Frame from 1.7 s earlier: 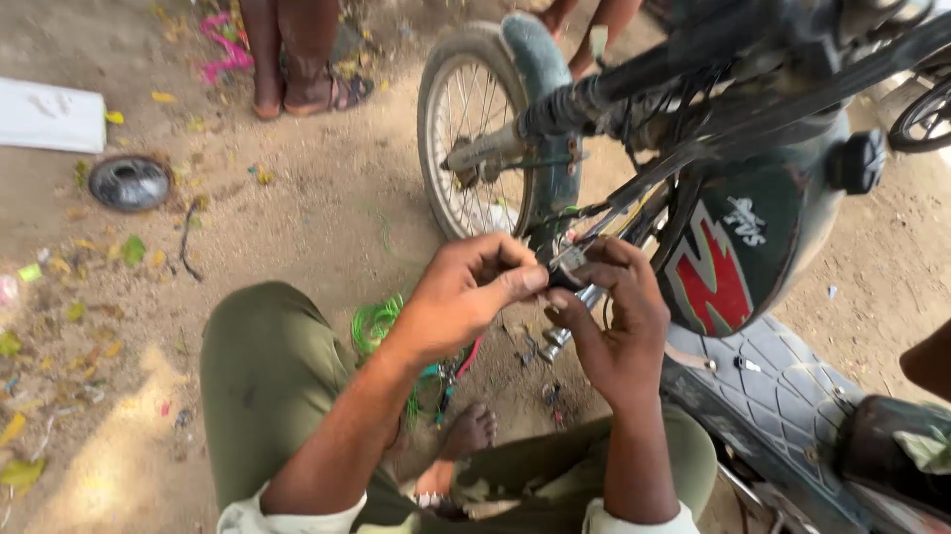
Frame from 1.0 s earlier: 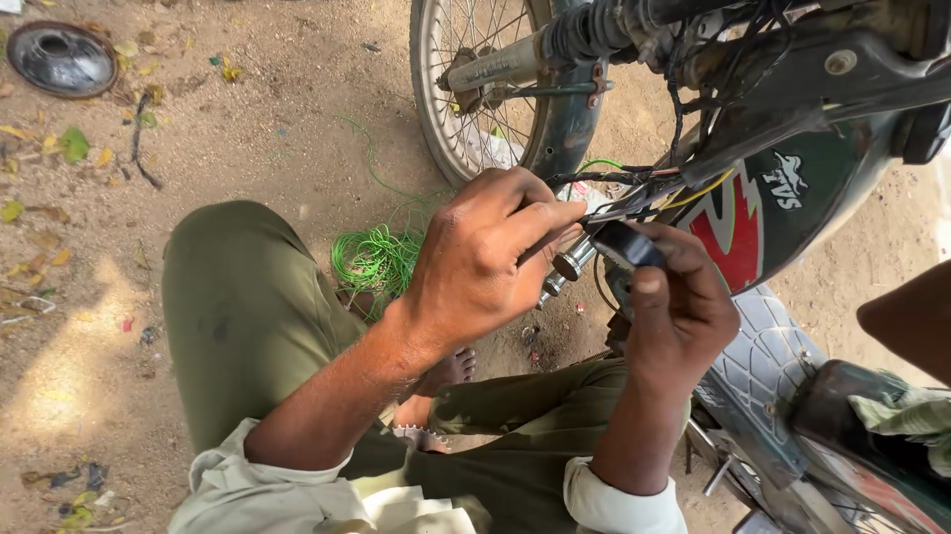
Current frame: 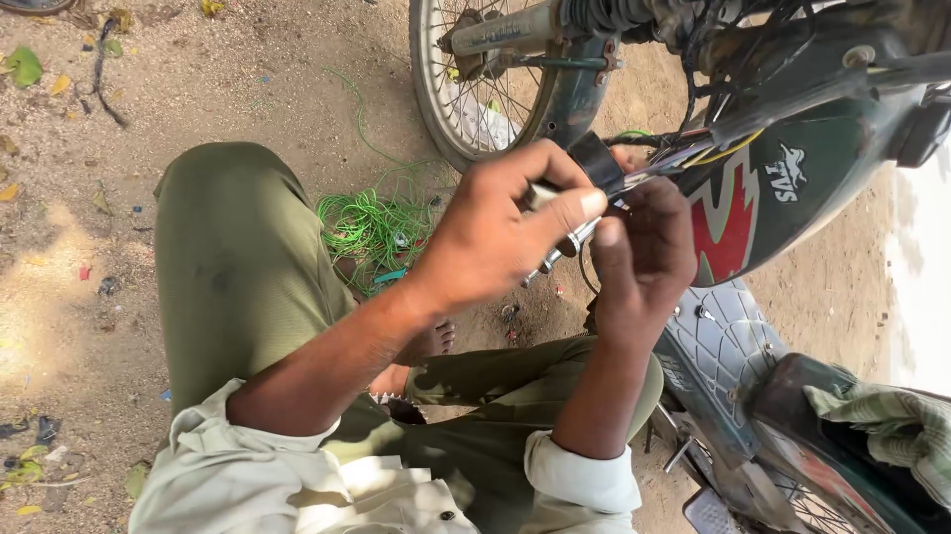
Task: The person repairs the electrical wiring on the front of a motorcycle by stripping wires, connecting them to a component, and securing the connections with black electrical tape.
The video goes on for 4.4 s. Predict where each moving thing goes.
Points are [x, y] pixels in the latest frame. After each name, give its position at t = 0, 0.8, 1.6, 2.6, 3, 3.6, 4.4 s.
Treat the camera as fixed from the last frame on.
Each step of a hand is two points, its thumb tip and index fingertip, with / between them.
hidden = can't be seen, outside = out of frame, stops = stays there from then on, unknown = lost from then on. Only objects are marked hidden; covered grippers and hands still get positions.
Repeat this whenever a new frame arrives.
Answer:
roll of black electrical tape: [594, 163] [650, 212] [637, 199] [682, 220] [678, 211] [668, 148] [664, 238]
black-sleeved wiring harness with connectors: [661, 160] [693, 176] [685, 196] [715, 195] [700, 154] [737, 177] [730, 183]
left hand: [590, 206]/[575, 206] [610, 217]/[601, 196] [579, 212]/[568, 218] [662, 210]/[708, 177] [643, 194]/[682, 160] [662, 224]/[670, 207] [659, 194]/[650, 199]
right hand: [614, 216]/[642, 172] [639, 267]/[674, 227] [639, 248]/[695, 209] [687, 234]/[693, 228] [662, 271]/[699, 233] [681, 163]/[741, 182] [681, 228]/[702, 210]

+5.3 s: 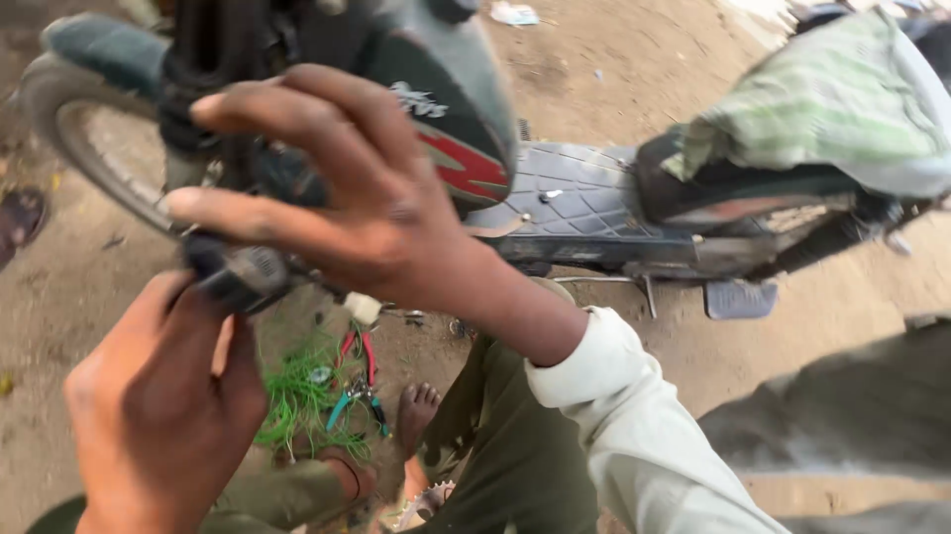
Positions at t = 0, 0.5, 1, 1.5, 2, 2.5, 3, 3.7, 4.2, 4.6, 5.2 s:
roll of black electrical tape: [241, 274] [246, 255] [253, 234] [260, 209] [272, 243] [322, 249] [342, 231] [373, 239] [380, 246] [427, 312] [426, 341]
black-sleeved wiring harness with connectors: [238, 223] [254, 255] [202, 230] [312, 209] [280, 193] [303, 189] [343, 182] [340, 193] [342, 198] [381, 231] [339, 154]
right hand: [279, 220]/[210, 204] [247, 279]/[245, 204] [241, 271]/[226, 219] [306, 269]/[283, 189] [322, 255]/[315, 137] [343, 219]/[352, 206] [331, 261]/[361, 246] [352, 245]/[372, 203] [361, 244]/[355, 225] [399, 299]/[401, 287] [439, 392]/[426, 386]

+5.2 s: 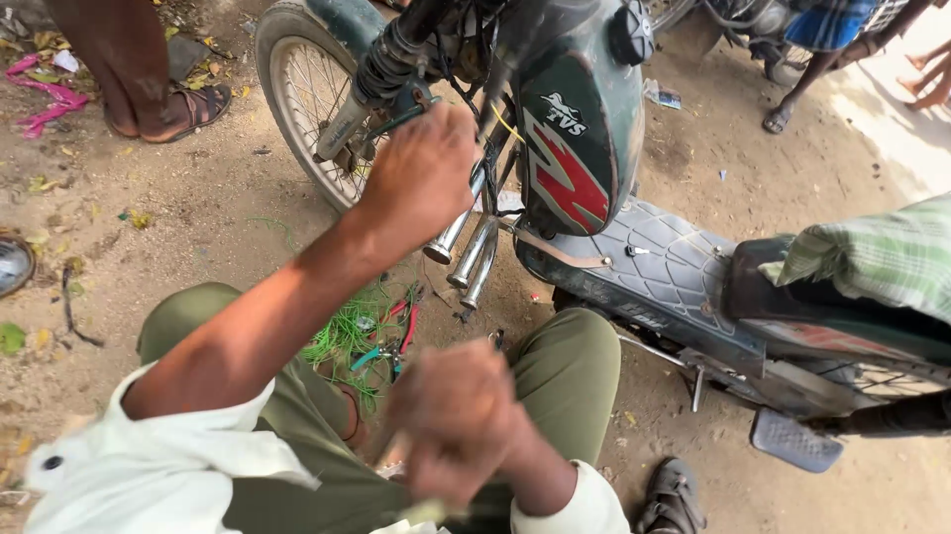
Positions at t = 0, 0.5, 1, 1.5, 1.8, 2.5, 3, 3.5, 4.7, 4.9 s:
roll of black electrical tape: [507, 297] [500, 318] [550, 229] [471, 215] [563, 205] [723, 189] [705, 239] [731, 213] [485, 156] [484, 161]
black-sleeved wiring harness with connectors: [484, 131] [470, 171] [456, 160] [454, 167] [481, 173] [425, 122] [375, 88] [390, 105] [432, 123] [423, 120]
left hand: [468, 158]/[463, 148] [474, 208]/[465, 202] [462, 174]/[464, 187] [421, 137]/[431, 199] [443, 169]/[446, 128] [405, 139]/[412, 124] [406, 146]/[376, 68] [378, 136]/[412, 110] [417, 163]/[415, 96] [411, 157]/[407, 100]
right hand: [506, 338]/[496, 331] [479, 315]/[478, 307] [552, 212]/[540, 215] [480, 215]/[470, 217] [479, 202]/[457, 202] [710, 210]/[716, 183] [691, 242]/[712, 228] [714, 208]/[739, 200] [444, 136]/[449, 140] [434, 144]/[440, 147]

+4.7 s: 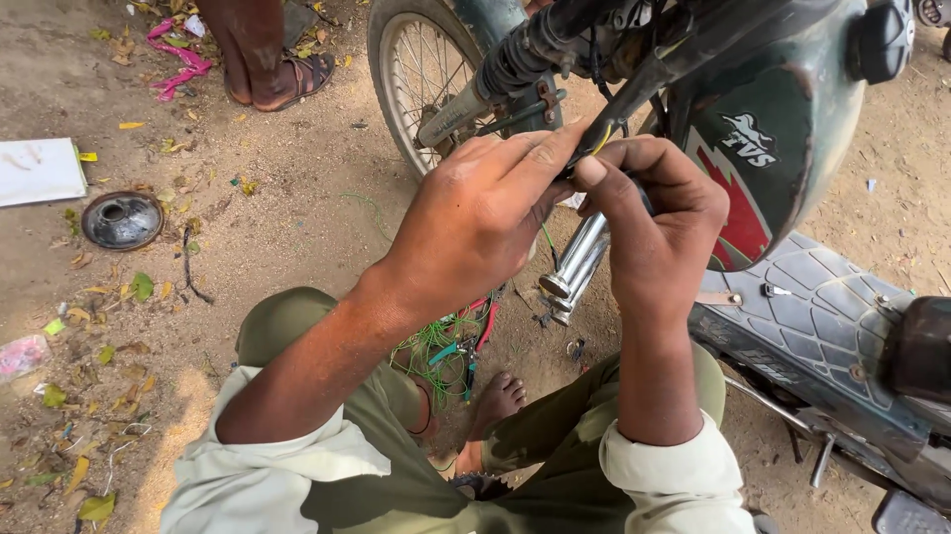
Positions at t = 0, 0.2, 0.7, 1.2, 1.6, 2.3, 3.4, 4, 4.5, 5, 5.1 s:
roll of black electrical tape: [639, 197] [637, 203] [633, 218] [618, 228] [617, 236] [627, 239] [631, 286] [742, 381] [692, 318] [596, 271] [621, 265]
black-sleeved wiring harness with connectors: [588, 148] [579, 143] [581, 170] [602, 182] [585, 186] [580, 185] [545, 215] [569, 199] [563, 190] [564, 175] [570, 173]
left hand: [557, 192]/[586, 118] [555, 185]/[577, 121] [561, 193]/[587, 172] [591, 216]/[583, 188] [573, 218]/[569, 187] [577, 216]/[596, 204] [578, 259]/[569, 245] [563, 229]/[585, 205] [560, 221]/[554, 180] [551, 204]/[574, 181] [560, 197]/[584, 181]
right hand: [595, 164]/[598, 168] [581, 171]/[583, 174] [759, 232]/[685, 123] [623, 283]/[699, 141] [575, 280]/[675, 156] [604, 285]/[688, 158] [611, 285]/[617, 269] [737, 378]/[735, 373] [711, 307]/[693, 306] [614, 276]/[600, 267] [638, 270]/[624, 256]

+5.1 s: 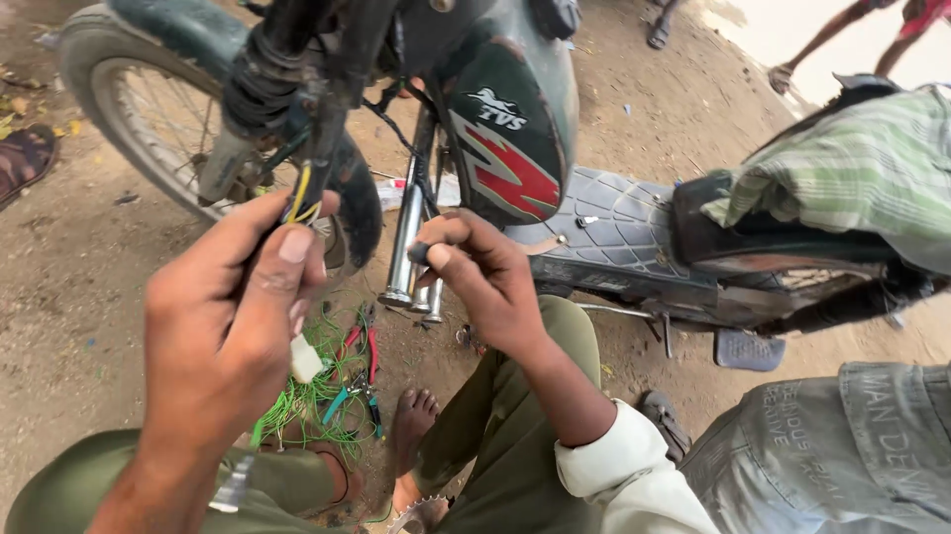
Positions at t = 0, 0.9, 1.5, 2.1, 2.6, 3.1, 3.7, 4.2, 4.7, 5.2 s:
roll of black electrical tape: [422, 254] [942, 376] [503, 250] [262, 172] hidden hidden [295, 259] [288, 232] [281, 206] [334, 207]
black-sleeved wiring harness with connectors: [303, 200] [230, 192] [313, 169] [288, 195] [293, 190] [336, 200] hidden hidden hidden [291, 195]
left hand: [303, 231]/[327, 199] [221, 222]/[214, 183] [279, 215]/[299, 167] [246, 242]/[228, 157] [240, 236]/[234, 213] [299, 262]/[291, 189] [293, 214]/[299, 172] unknown
right hand: [438, 252]/[421, 244] outside [522, 224]/[504, 219] [269, 177]/[280, 108] [323, 222]/[338, 178] [348, 236]/[394, 182] [267, 269]/[266, 188] unknown

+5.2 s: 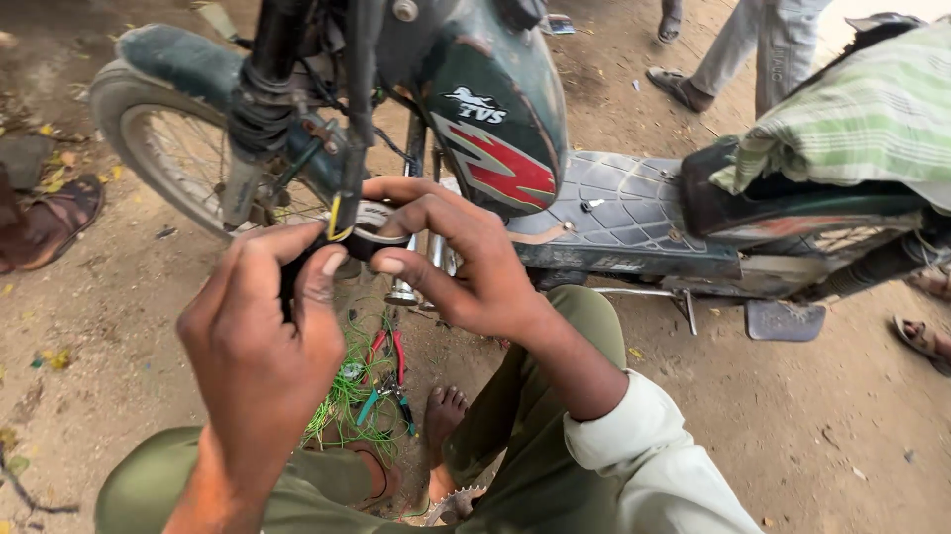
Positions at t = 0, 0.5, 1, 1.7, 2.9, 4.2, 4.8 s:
roll of black electrical tape: [374, 228] [401, 228] [378, 222] [296, 198] [365, 226] [384, 205] [367, 236]
black-sleeved wiring harness with connectors: [339, 220] [345, 207] [338, 199] [369, 199] [363, 182] [315, 206] [328, 203]
left hand: [328, 252]/[307, 238] [338, 247]/[314, 228] [334, 240]/[312, 226] [352, 254]/[330, 256] [347, 242]/[314, 226] [311, 249]/[280, 209] [312, 237]/[293, 221]
right hand: [381, 265]/[398, 241] [429, 235]/[426, 229] [401, 255]/[405, 226] [304, 194]/[384, 124] [402, 252]/[416, 210] [415, 218]/[417, 207] [403, 269]/[384, 227]

